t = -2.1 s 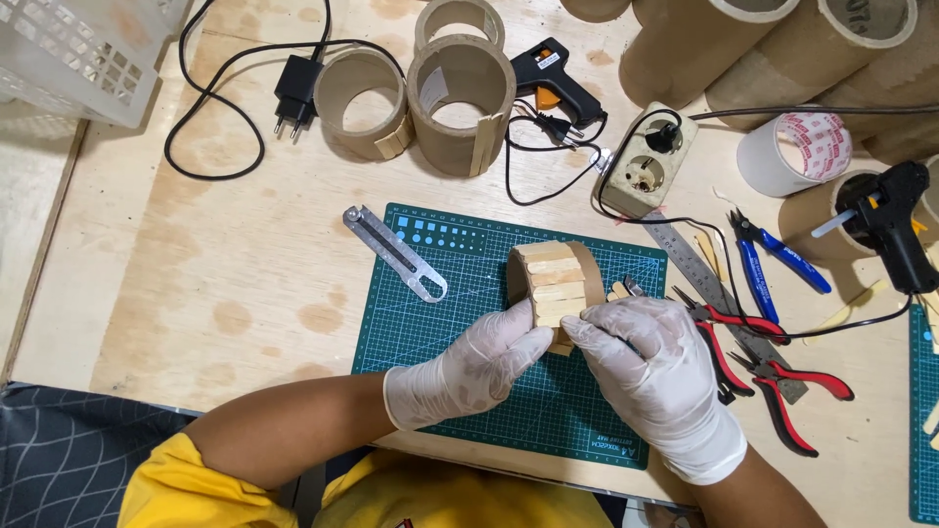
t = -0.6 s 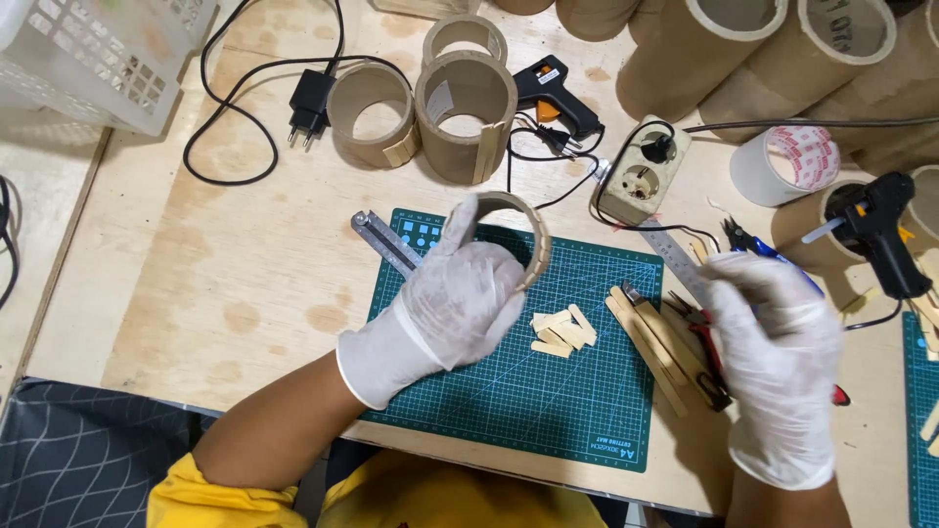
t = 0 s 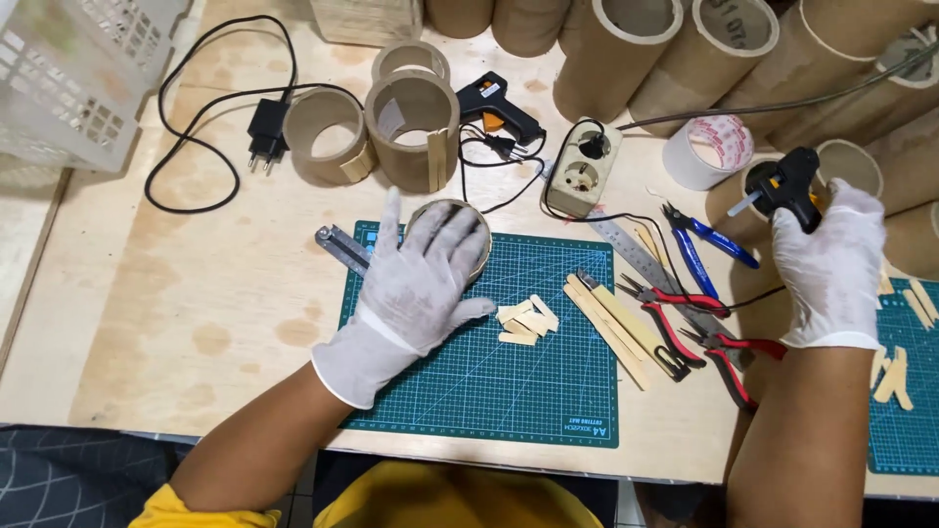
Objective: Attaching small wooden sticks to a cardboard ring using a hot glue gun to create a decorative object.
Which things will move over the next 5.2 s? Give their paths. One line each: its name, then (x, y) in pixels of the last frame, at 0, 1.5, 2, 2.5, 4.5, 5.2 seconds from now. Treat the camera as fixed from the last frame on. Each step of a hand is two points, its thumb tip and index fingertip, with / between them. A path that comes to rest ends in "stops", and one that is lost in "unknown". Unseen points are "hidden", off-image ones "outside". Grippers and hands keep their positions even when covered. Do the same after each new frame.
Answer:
large black hot glue gun: (788, 185) (644, 304) (643, 331) (633, 337) (618, 336) (614, 339)
small wooden stick: hidden (510, 292) (523, 320) (513, 326) stops
left hand: (500, 309)/(483, 230) (493, 316)/(487, 296) (459, 315)/(481, 295) (489, 341)/(495, 331) (453, 274)/(488, 295) (483, 332)/(496, 322)
right hand: (791, 208)/(839, 178) (639, 345)/(599, 304) (659, 308)/(599, 338) (625, 380)/(604, 344) (625, 356)/(607, 351) (601, 364)/(607, 359)

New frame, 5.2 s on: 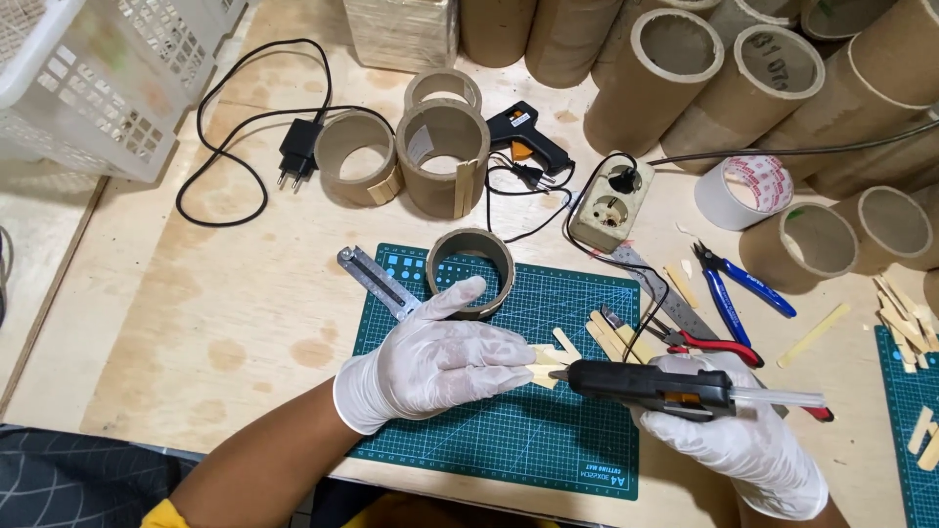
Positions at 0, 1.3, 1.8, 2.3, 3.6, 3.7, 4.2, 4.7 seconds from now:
large black hot glue gun: (650, 387) (654, 384) (654, 389) (653, 390) (644, 402) (642, 409) (878, 234) (846, 235)
left hand: (513, 369)/(530, 363) (513, 366)/(531, 360) (517, 370)/(533, 364) (517, 374)/(533, 367) (518, 391)/(537, 375) (521, 389)/(538, 376) (502, 365)/(523, 367) (505, 370)/(520, 371)
right hand: (633, 411)/(639, 406) (634, 409)/(643, 403) (631, 410)/(662, 417) (634, 411)/(655, 416) (637, 422)/(651, 414) (638, 431)/(644, 404) (853, 281)/(865, 251) (836, 262)/(896, 227)

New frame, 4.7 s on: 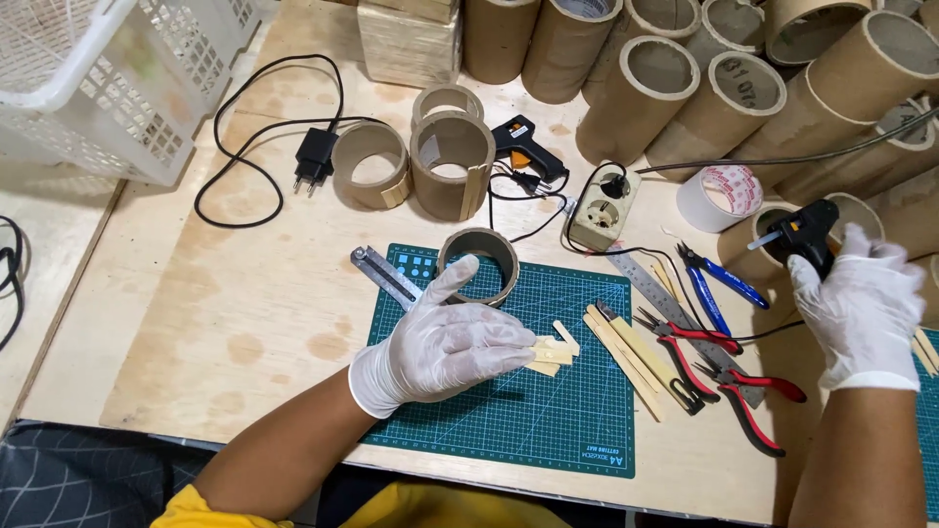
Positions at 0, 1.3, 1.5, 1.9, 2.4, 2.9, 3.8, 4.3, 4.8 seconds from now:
cardboard ring with wooden sticks: (478, 267) (478, 267) (482, 268) (551, 306) (537, 285) stops
small wooden stick: (552, 353) (582, 333) (577, 322) (577, 329) (538, 299) stops
left hand: (516, 352)/(531, 350) (505, 319)/(524, 270) (478, 324)/(492, 270) (536, 332)/(534, 321) (540, 329)/(545, 280) (529, 331)/(542, 276) (524, 303)/(545, 266) stops
right hand: (802, 260)/(851, 228) (596, 337)/(605, 333) (599, 331)/(601, 332) (601, 329)/(599, 334) (568, 310)/(568, 305) (557, 308)/(557, 306) (555, 309)/(556, 302) stops

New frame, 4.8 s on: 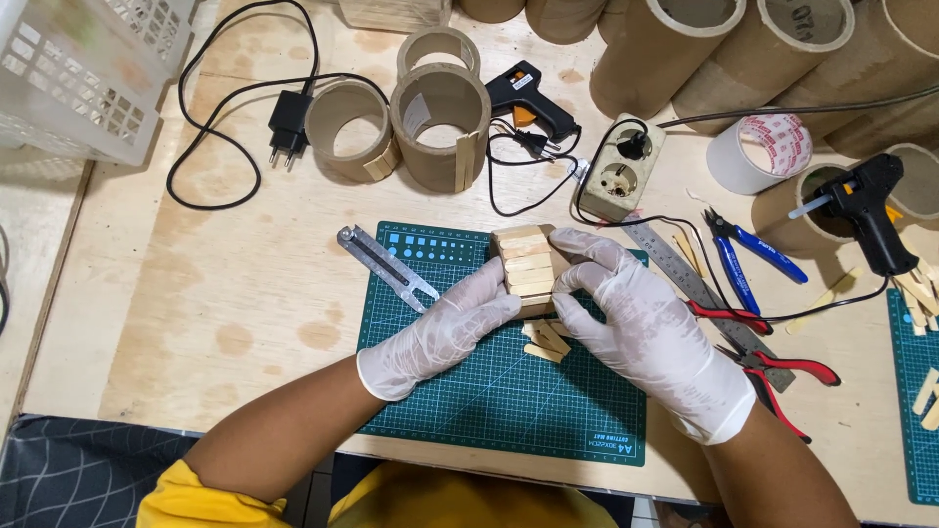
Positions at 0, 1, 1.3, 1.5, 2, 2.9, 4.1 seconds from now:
right hand: (557, 294)/(559, 286) (533, 296)/(560, 210) (532, 292)/(550, 212) (533, 292)/(548, 215) (536, 292)/(548, 219) (538, 293)/(543, 222) (534, 294)/(543, 225)

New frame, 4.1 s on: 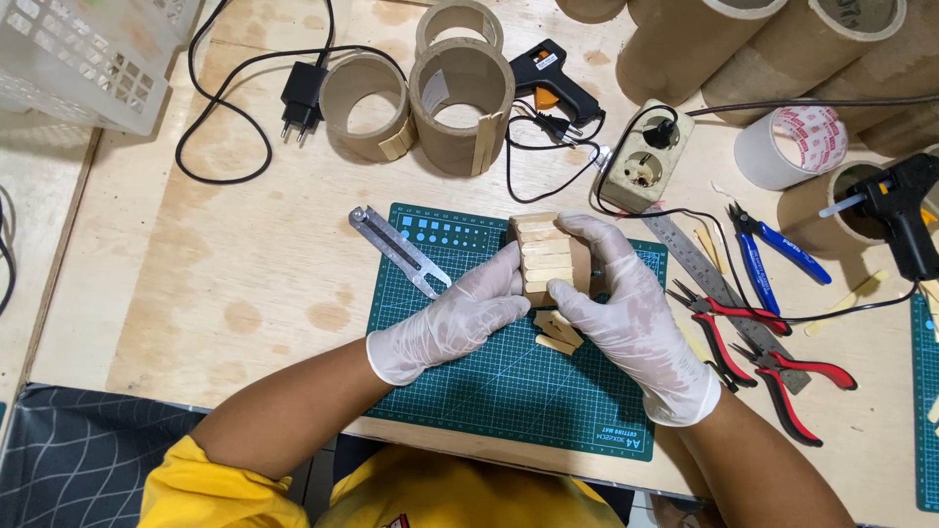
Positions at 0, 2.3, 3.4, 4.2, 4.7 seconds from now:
cardboard ring with wooden sticks: (550, 258) (482, 231) stops
large black hot glue gun: (905, 208) (894, 191) (747, 287) (696, 334) (691, 343)
small wooden stick: hidden hidden (575, 293) (587, 323) (580, 315)
left hand: (536, 304)/(554, 219) (559, 336)/(556, 350) (560, 309)/(563, 282) (567, 338)/(568, 310) (567, 323)/(557, 296)
right hand: (551, 285)/(563, 214) (882, 218)/(922, 188) (715, 336)/(692, 267) (666, 367)/(657, 336) (651, 354)/(660, 342)

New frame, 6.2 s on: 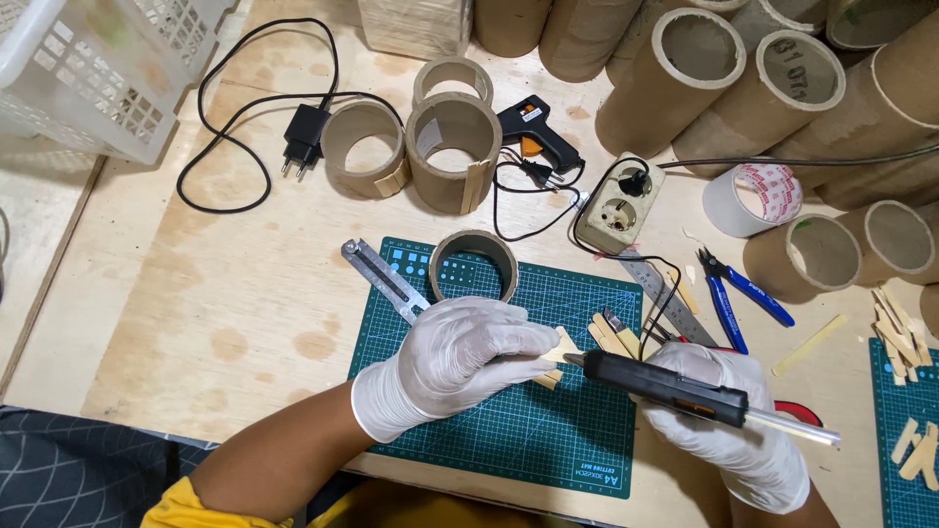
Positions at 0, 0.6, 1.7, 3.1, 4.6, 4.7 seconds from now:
large black hot glue gun: (665, 389) (665, 391) (667, 392) (661, 396) (853, 261) (853, 261)
small wooden stick: (558, 355) (559, 354) (561, 354) (566, 343) (580, 360) (580, 362)
left hand: (553, 363)/(542, 333) (551, 367)/(544, 336) (550, 363)/(542, 338) (542, 357)/(548, 341) (551, 370)/(556, 353) (553, 375)/(558, 355)
right hand: (630, 391)/(640, 383) (632, 392)/(642, 384) (633, 384)/(651, 386) (635, 403)/(645, 389) (612, 361)/(625, 360) (598, 365)/(611, 363)

